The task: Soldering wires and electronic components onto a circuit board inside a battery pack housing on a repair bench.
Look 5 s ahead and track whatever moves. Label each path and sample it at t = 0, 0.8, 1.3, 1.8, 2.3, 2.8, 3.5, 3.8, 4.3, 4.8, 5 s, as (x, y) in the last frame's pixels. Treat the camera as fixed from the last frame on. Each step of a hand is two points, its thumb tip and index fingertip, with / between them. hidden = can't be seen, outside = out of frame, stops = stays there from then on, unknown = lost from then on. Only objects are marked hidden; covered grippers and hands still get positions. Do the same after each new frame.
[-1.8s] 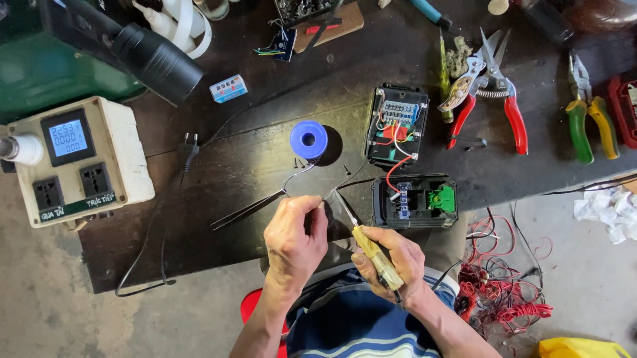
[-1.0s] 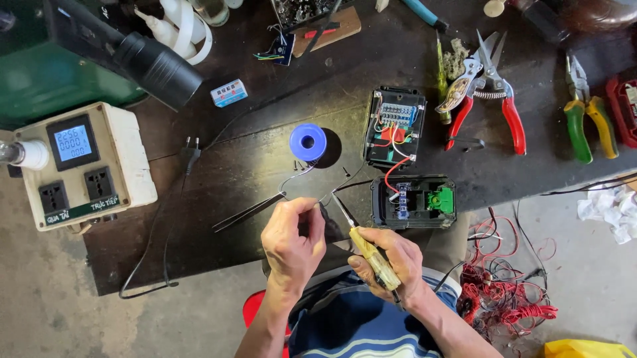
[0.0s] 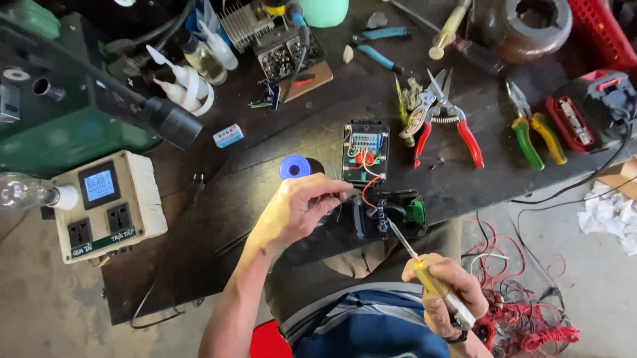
yellow-handled soldering iron: (429, 279) (440, 227) (398, 194) (396, 193) (395, 194) (392, 197) (396, 200) (441, 201) outside outside outside
short thin black wire: (350, 193) (335, 149) (337, 152) (336, 153) (336, 155) (335, 159) (338, 162) (346, 168) (362, 178) (378, 188) (378, 188)
left hand: (336, 199)/(352, 191) (336, 157)/(340, 153) (336, 156)/(342, 161) (337, 160)/(340, 162) (338, 162)/(339, 166) (336, 166)/(335, 167) (339, 167)/(338, 171) (338, 169)/(339, 165) (342, 207)/(351, 201) (465, 276)/(467, 256) outside
right hand: (435, 299)/(433, 270) (442, 236)/(448, 203) (397, 202)/(403, 173) (397, 202)/(403, 175) (396, 203)/(403, 175) (394, 206)/(401, 180) (398, 212)/(406, 181) (440, 215)/(451, 185) outside outside outside

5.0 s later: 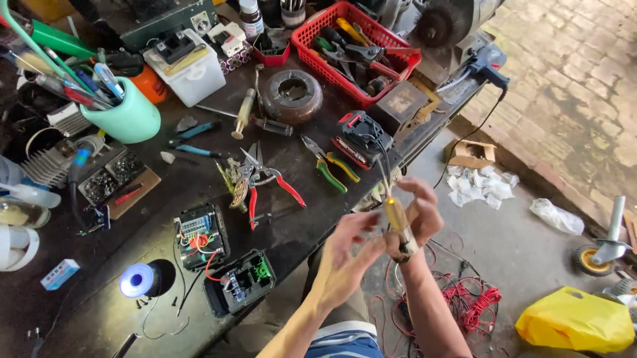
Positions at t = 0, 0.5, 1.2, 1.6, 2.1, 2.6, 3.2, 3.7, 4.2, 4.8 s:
yellow-handled soldering iron: (397, 216) (418, 164) (404, 132) (398, 131) (387, 134) (375, 138) stops
black housing half with wired circuit board: (201, 237) (201, 237) (201, 237) (201, 237) (201, 237) (201, 237) (201, 237) (212, 238) (223, 244) (223, 244)
black housing half with green board and terminals: (240, 282) (240, 282) (240, 282) (240, 282) (240, 282) (238, 282) (266, 253) (277, 233) (263, 241) (266, 244)
short thin black wire: (182, 281) (182, 281) (182, 281) (182, 281) (182, 281) (182, 281) (182, 281) (181, 282) (180, 283) (202, 283)
left hand: (382, 243)/(384, 215) (424, 172)/(415, 174) (386, 169)/(365, 156) (396, 177)/(368, 160) (331, 308)/(328, 295) (207, 324)/(196, 316) (218, 316)/(202, 297) (207, 283)/(172, 226) (186, 299)/(169, 290) (215, 311)/(219, 291)
right hand: (390, 226)/(409, 198) (412, 198)/(426, 170) (400, 155)/(411, 144) (395, 155)/(408, 148) (444, 190)/(451, 194) (238, 309)/(229, 257) (239, 270)/(245, 220) (276, 217)/(246, 213) (251, 232)/(234, 219) (248, 231)/(238, 220)

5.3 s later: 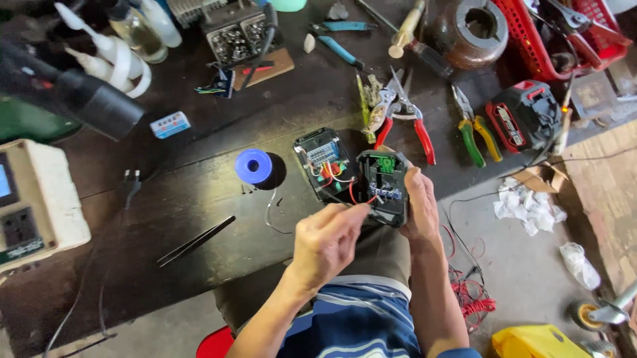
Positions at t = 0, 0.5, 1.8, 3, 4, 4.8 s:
black housing half with wired circuit board: (325, 163) (325, 163) (325, 163) (325, 163) (325, 163) (338, 157)
black housing half with green board and terminals: (384, 187) (384, 186) (376, 199) (387, 206) (395, 193) (391, 196)
short thin black wire: (333, 198) (315, 198) (300, 183) hidden hidden hidden
left hand: (358, 216)/(369, 213) (336, 231)/(343, 219) (300, 191)/(304, 191) (324, 194)/(323, 195) (375, 196)/(385, 194) (345, 156)/(358, 160)
right hand: (411, 160)/(385, 160) (376, 171)/(376, 148) (398, 196)/(394, 159) (407, 191)/(420, 181) (421, 179)/(424, 173) (381, 236)/(428, 170)

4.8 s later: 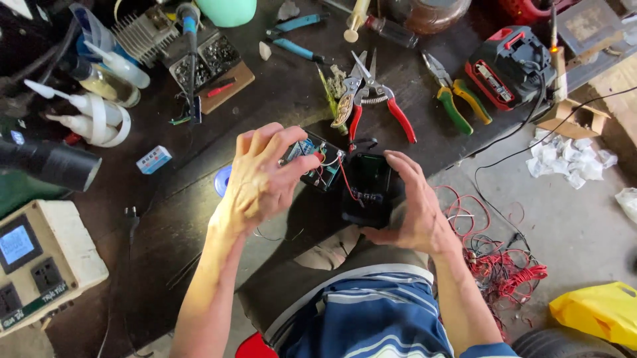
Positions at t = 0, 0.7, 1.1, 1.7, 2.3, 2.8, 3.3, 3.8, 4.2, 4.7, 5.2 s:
black housing half with green board and terminals: (367, 189) (378, 186) (371, 211) (362, 222) (373, 218) (325, 212) (321, 215) stops
short thin black wire: hidden (335, 206) (302, 197) (289, 196) (275, 188) (275, 186) (267, 188) (270, 191) (271, 194) (265, 196) (262, 196)
left hand: (302, 162)/(317, 163) (346, 211)/(346, 209) (337, 218)/(339, 215) (320, 227)/(320, 223) (309, 223)/(305, 220) (303, 228)/(301, 223) (293, 222)/(293, 221) (296, 221)/(296, 217) (298, 222)/(300, 219) (293, 222)/(299, 215) (301, 226)/(286, 213)
right hand: (364, 232)/(394, 157) (335, 223)/(405, 185) (358, 235)/(412, 197) (343, 237)/(393, 209) (361, 242)/(404, 227) (314, 253)/(340, 244) (330, 251)/(337, 241) (322, 214)/(337, 194) (318, 212)/(340, 180) (314, 210)/(342, 177) (313, 210)/(340, 177)

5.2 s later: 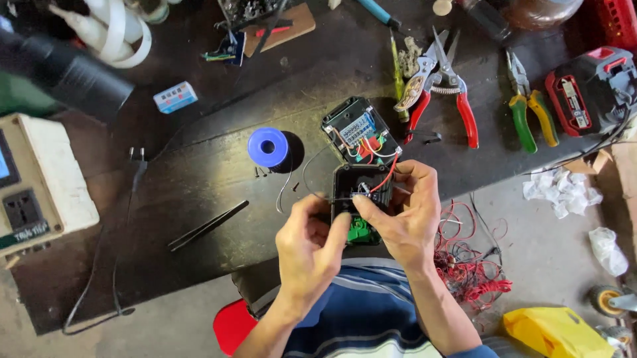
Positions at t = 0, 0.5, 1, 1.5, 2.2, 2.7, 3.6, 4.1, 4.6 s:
short thin black wire: (305, 172) (307, 173) (310, 172) (308, 172) (314, 174) (315, 175) (319, 174) (323, 176) (325, 177)
left hand: (344, 216)/(327, 197) (339, 204)/(336, 192) (339, 201)/(334, 198) (340, 200)/(330, 203) (346, 212)/(336, 213) (344, 215)/(336, 214) (345, 215)/(338, 212) (346, 217)/(339, 218) (349, 217)/(341, 217)
right hand: (357, 200)/(395, 170) (358, 200)/(398, 170) (366, 226)/(401, 173) (378, 244)/(396, 188) (381, 241)/(399, 195) (377, 245)/(398, 197) (370, 252)/(403, 196) stops

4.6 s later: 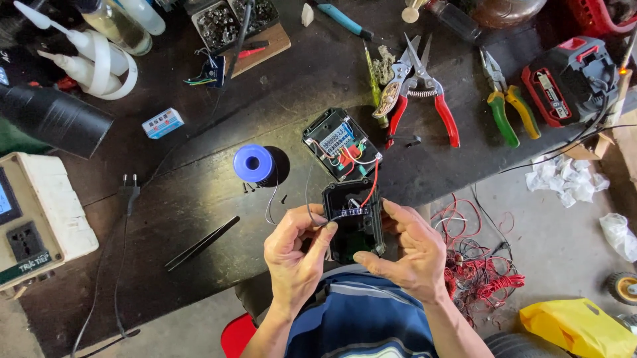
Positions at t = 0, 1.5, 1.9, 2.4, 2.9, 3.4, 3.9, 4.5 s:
left hand: (333, 226)/(325, 227) (333, 226)/(325, 229) (333, 225)/(326, 230) (333, 224)/(326, 230) (335, 224)/(323, 230) (340, 219)/(339, 208) stops
right hand: (357, 258)/(386, 201) (360, 251)/(384, 202) (364, 240)/(384, 202) (358, 222)/(388, 191) (349, 216)/(389, 180) (348, 216)/(389, 179) (365, 220)/(391, 183) (385, 219)/(389, 197)

